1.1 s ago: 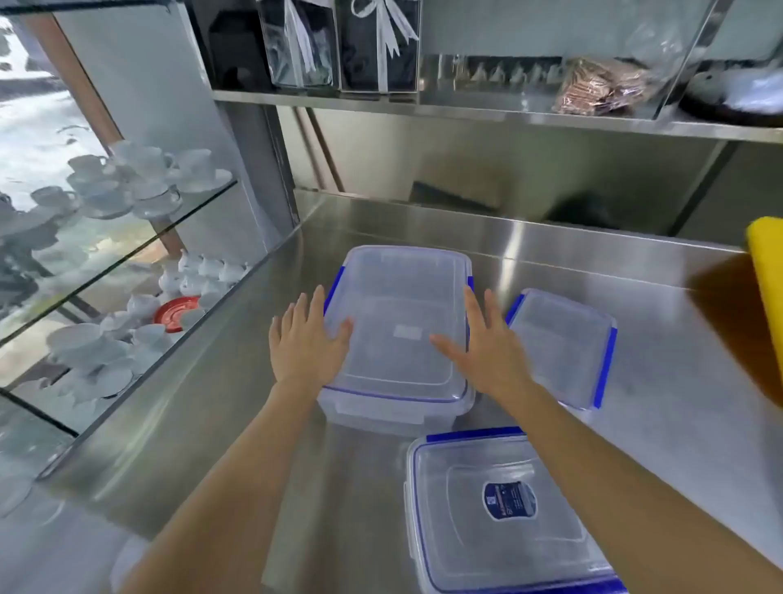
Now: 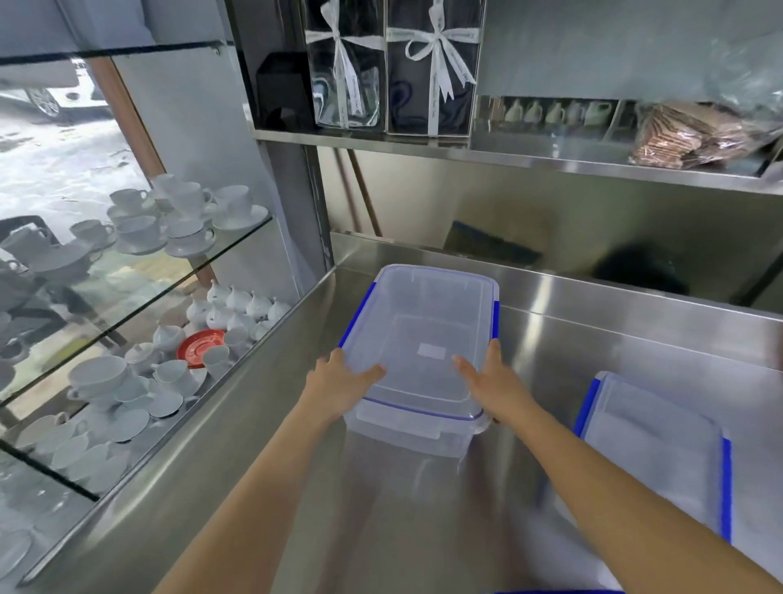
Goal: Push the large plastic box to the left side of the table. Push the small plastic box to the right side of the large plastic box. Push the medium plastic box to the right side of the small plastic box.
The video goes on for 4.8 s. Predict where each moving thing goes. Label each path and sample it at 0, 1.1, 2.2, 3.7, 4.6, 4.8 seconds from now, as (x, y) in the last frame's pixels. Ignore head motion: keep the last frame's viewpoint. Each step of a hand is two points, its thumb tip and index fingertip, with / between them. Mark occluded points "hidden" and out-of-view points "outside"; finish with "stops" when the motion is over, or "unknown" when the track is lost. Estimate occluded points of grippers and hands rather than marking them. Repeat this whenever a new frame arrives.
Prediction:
large clear plastic box with blue clips: (422, 349) (401, 312) stops
small clear plastic box with blue clips: (655, 459) (655, 459) (577, 387) (552, 334) stops
medium clear plastic box with blue label: (560, 592) (560, 592) (560, 592) outside (643, 509) (677, 494)
left hand: (385, 363)/(341, 349) (475, 354)/(466, 341) (555, 428)/(527, 376) outside/(576, 591) outside/(596, 494) (674, 576)/(622, 473)
right hand: (452, 352)/(483, 337) (528, 339)/(537, 344) (577, 456)/(601, 384) outside outside/(697, 517) outside/(724, 502)

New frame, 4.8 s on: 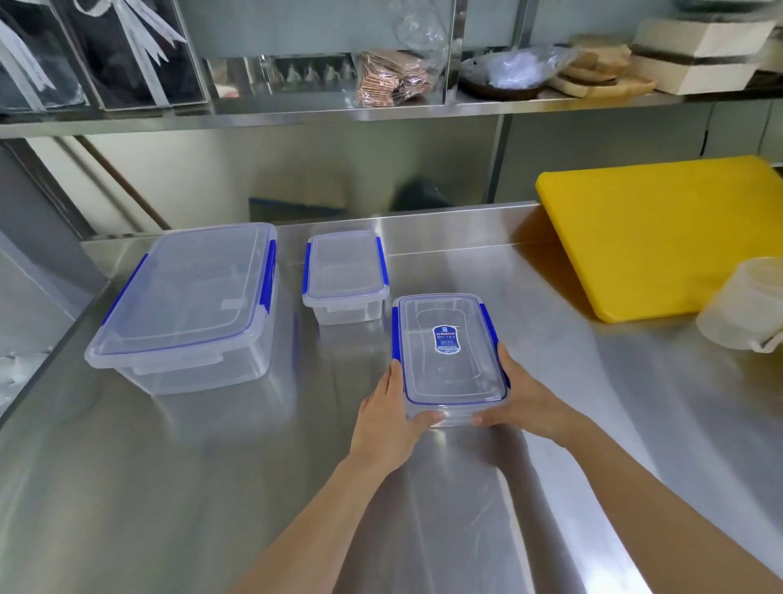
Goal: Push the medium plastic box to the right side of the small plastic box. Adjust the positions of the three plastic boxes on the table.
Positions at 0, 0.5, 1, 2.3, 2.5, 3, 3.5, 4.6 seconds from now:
small clear plastic box with blue clips: (345, 272) (345, 272) (345, 272) (350, 266) (354, 262) (379, 260) (373, 259) (359, 260)
medium clear plastic box with blue label: (448, 353) (448, 272) (445, 260) (505, 257) stops
left hand: (444, 406)/(405, 355) (441, 319)/(425, 288) (427, 277)/(405, 274) (332, 273)/(303, 268) (342, 273)/(324, 269) (363, 271)/(343, 268) (357, 269)/(337, 266) (158, 308)/(117, 306)
right hand: (464, 420)/(465, 342) (462, 309)/(478, 283) (465, 276)/(473, 256) (403, 272)/(417, 247) (363, 289)/(373, 256) (388, 289)/(397, 254) (381, 290)/(393, 256) (219, 316)/(259, 287)

